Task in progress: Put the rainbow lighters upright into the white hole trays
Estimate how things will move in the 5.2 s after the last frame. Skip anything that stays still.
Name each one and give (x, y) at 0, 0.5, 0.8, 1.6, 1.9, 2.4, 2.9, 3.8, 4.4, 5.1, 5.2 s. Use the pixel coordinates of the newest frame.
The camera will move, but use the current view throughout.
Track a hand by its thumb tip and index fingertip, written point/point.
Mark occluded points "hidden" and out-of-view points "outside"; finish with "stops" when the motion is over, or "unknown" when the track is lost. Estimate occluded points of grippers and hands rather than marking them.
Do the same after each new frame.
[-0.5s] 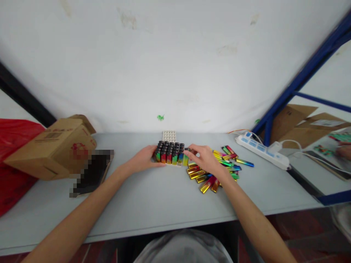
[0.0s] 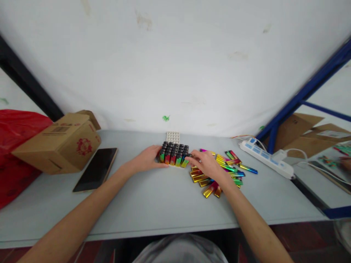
white tray full of lighters: (174, 157) (172, 157) (172, 157) (187, 139) (188, 142) stops
white hole tray: (173, 137) (173, 137) (172, 137) (194, 149) (175, 160) (180, 161) (183, 159) (183, 160) (182, 162) stops
green-gold lighter: (186, 161) (183, 161) (183, 161) (195, 148) (199, 144) stops
purple-gold lighter: (205, 151) (205, 151) (205, 151) (205, 151) (205, 151) (206, 147) (206, 141) (200, 151) (199, 149) (177, 152) (176, 152)
right hand: (184, 158)/(191, 164) (188, 149)/(194, 158) (178, 142)/(176, 141) (195, 150)/(198, 148) (173, 164)/(178, 158) (196, 148)/(197, 148) (200, 141)/(200, 139) (194, 148)/(200, 157) (192, 148)/(193, 152) (173, 153)/(175, 153) (172, 153)/(173, 153)

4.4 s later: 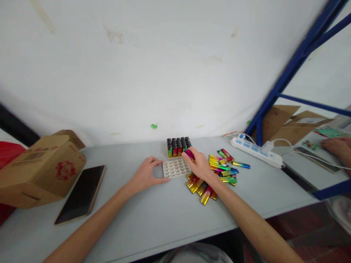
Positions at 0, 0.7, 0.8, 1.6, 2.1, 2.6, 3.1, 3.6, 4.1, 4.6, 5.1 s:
purple-gold lighter: (190, 154) (169, 160) (168, 160) (164, 158) stops
red-gold lighter: (228, 155) (228, 155) (228, 155) (229, 152) (218, 150) (179, 157) (181, 163) (182, 162) (173, 164) (165, 162) (165, 162)
left hand: (169, 180)/(165, 166) (170, 179)/(165, 167) (169, 179)/(163, 169) (169, 178)/(162, 171) (169, 178)/(162, 170) (170, 179)/(162, 171) (170, 179)/(162, 172) (170, 179)/(162, 171) (170, 179)/(160, 173) stops
right hand: (183, 154)/(185, 158) (165, 162)/(167, 162) (164, 162)/(165, 162) (223, 151)/(218, 150) (221, 151)/(215, 153) (175, 152)/(179, 161) (178, 152)/(183, 168) (180, 150)/(183, 167) (168, 162)/(173, 164) (162, 164)/(166, 163) (221, 147)/(223, 143)

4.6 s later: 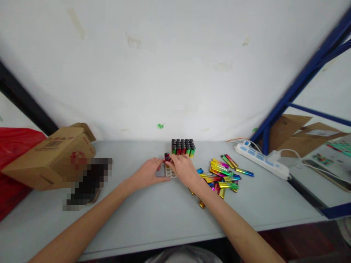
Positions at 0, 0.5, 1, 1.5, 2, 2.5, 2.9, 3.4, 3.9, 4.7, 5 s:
green-gold lighter: (227, 161) (225, 157) (219, 156) (216, 147) (201, 157) (200, 157) (189, 159) (170, 166) (168, 163) stops
red-gold lighter: (231, 161) (231, 161) (231, 161) (231, 161) (231, 161) (231, 161) (231, 161) (231, 161) (218, 154) (203, 147) (195, 155)
right hand: (164, 163)/(169, 162) (225, 151)/(226, 148) (216, 155)/(216, 160) (212, 145)/(209, 147) (192, 154)/(198, 163) (193, 154)/(199, 162) (183, 159)/(186, 167) (167, 166)/(170, 168) (208, 145)/(207, 146) (200, 146)/(202, 154) (187, 153)/(196, 163)

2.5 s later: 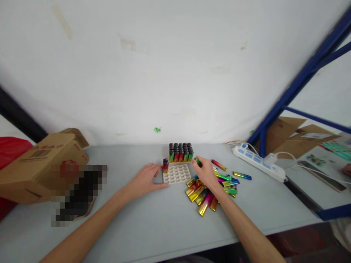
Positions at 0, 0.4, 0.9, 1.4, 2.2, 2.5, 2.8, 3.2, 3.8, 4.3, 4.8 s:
white hole tray: (177, 174) (177, 173) (173, 177) (176, 172) (177, 172) (176, 173) (176, 171) (177, 172) (172, 178) (170, 178) (172, 174)
green-gold lighter: (199, 163) (188, 166) (168, 172) (166, 169) stops
red-gold lighter: (219, 164) (219, 164) (219, 164) (211, 159) (203, 154) (195, 164) (194, 163) (192, 165) (173, 177) (167, 175) (166, 171)
right hand: (191, 158)/(197, 166) (182, 165)/(185, 172) (165, 171)/(168, 173) (207, 149)/(206, 149) (199, 150)/(201, 158) (186, 158)/(195, 168) (185, 158)/(193, 168) (182, 161)/(187, 168) (167, 173)/(178, 178) (161, 177)/(167, 175) (161, 176)/(173, 176)

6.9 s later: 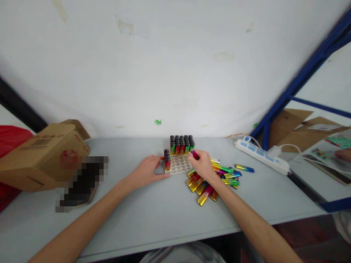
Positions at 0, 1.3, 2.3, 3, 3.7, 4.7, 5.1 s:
white hole tray: (178, 165) (178, 165) (179, 164) (175, 168) (176, 174) stops
purple-gold lighter: (195, 155) (173, 167) (168, 167) (163, 168) stops
gold lighter: (213, 161) (213, 161) (209, 144) (201, 148) (193, 155) (175, 161) (174, 161)
left hand: (171, 175)/(162, 168) (171, 175)/(165, 167) (171, 175)/(163, 169) (164, 175)/(161, 169) (168, 180)/(163, 169) stops
right hand: (188, 154)/(195, 161) (169, 168)/(173, 170) (204, 145)/(204, 143) (195, 142)/(198, 151) (188, 149)/(195, 161) (173, 161)/(177, 164) (173, 162)/(175, 163)

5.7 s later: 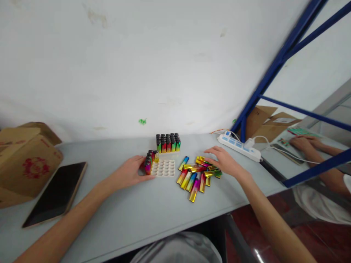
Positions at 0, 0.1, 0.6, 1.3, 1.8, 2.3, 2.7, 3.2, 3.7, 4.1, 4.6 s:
green-gold lighter: (211, 161) (214, 161) (202, 141) (174, 151) (174, 152) (171, 155) (160, 159) (156, 160) stops
blue-gold lighter: (226, 161) (226, 161) (226, 161) (226, 161) (226, 161) (226, 161) (226, 161) (226, 161) (225, 161) (222, 149) (171, 154)
right hand: (204, 159)/(203, 155) (209, 163)/(209, 161) (201, 135)/(200, 140) (166, 151)/(176, 158) (166, 150)/(175, 158) (163, 153)/(167, 158) (160, 157)/(165, 163) (152, 164)/(160, 165) (224, 159)/(221, 156) (222, 150)/(222, 149) (167, 150)/(170, 160)

